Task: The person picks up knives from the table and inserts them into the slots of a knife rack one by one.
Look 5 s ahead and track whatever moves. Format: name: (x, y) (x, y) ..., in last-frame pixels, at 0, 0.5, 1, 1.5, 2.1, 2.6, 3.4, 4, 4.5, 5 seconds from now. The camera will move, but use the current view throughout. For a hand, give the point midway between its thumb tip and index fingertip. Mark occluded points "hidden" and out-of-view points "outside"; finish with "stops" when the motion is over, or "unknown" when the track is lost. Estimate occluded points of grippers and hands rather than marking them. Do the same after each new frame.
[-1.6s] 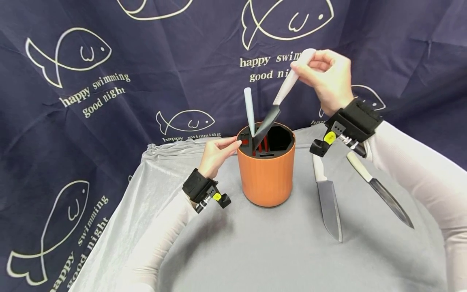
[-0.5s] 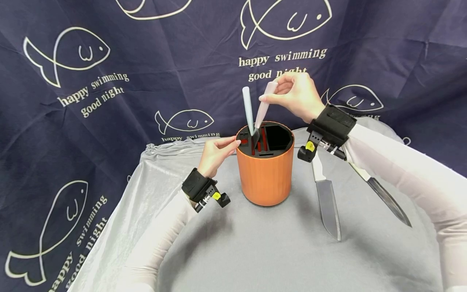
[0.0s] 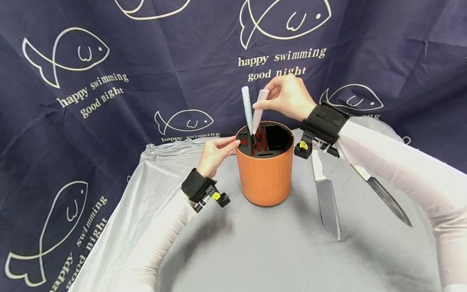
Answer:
right hand: (259, 100) (257, 106) (257, 112) (254, 119) (252, 123) (267, 112) (318, 109) (338, 122) (345, 135) (350, 146)

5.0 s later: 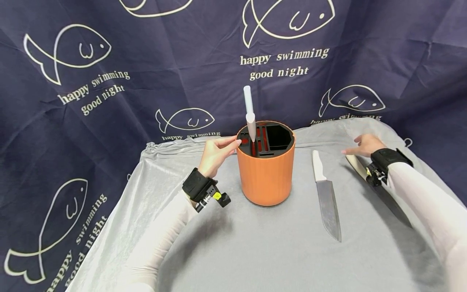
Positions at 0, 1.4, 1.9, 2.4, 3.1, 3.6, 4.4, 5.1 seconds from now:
knife with cream handle: (372, 184) (353, 166) hidden hidden (367, 153) (354, 137) (334, 143) (328, 156)
left hand: (237, 139) (236, 138) (236, 139) (235, 138) (235, 138) (235, 138) (234, 139) (250, 180)
right hand: (352, 147) (354, 158) unknown

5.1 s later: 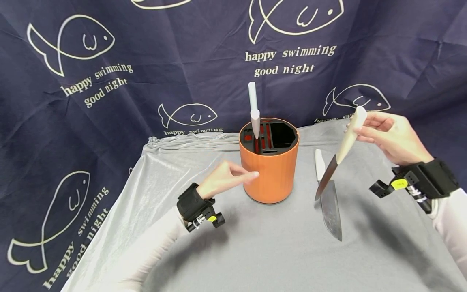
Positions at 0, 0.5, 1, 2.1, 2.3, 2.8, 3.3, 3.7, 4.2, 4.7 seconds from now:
knife with cream handle: (340, 157) (328, 164) (320, 168) (316, 170) (316, 170) (316, 174) (318, 172) (318, 171) (319, 164) (325, 153)
left hand: (254, 178) (295, 175) (319, 164) (323, 168) (323, 169) (289, 158) (240, 134) stops
right hand: (354, 126) (340, 134) (333, 140) (325, 147) (327, 148) (337, 147) (344, 144) (346, 142) (354, 135) (365, 124)

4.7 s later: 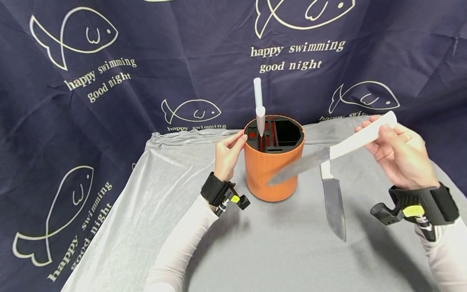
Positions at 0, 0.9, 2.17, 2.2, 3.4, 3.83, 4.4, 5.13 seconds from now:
knife with cream handle: (333, 152) (342, 127) (335, 110) (335, 110) (324, 90) (317, 88) (301, 96) (295, 98)
right hand: (375, 123) (397, 101) (386, 84) (385, 84) (361, 49) (349, 46) (326, 59) (314, 63)

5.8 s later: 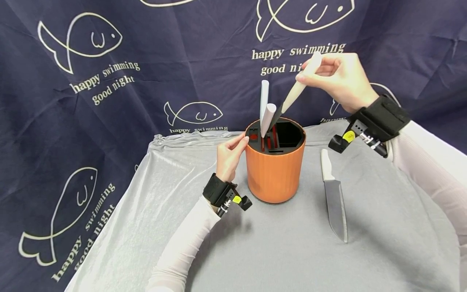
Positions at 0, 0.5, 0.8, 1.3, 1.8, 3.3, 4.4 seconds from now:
knife with cream handle: (287, 102) (281, 108) (278, 112) (274, 115) (272, 114) stops
right hand: (299, 76) (284, 89) (278, 98) (273, 100) (271, 99) (311, 105) (325, 152)

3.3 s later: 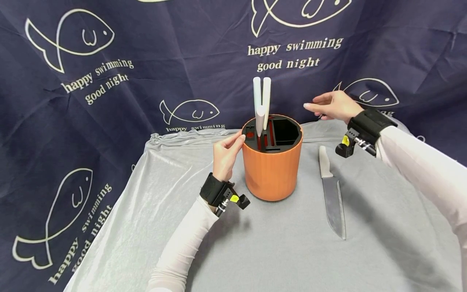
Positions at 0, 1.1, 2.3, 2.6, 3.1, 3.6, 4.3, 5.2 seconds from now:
broad knife with white handle: (331, 191) (331, 191) (329, 191) (329, 191) (329, 187) (331, 170) (334, 152) (329, 150)
right hand: (309, 101) (323, 149) (320, 158) (321, 158) (321, 150) (326, 134) (335, 112) (341, 113)

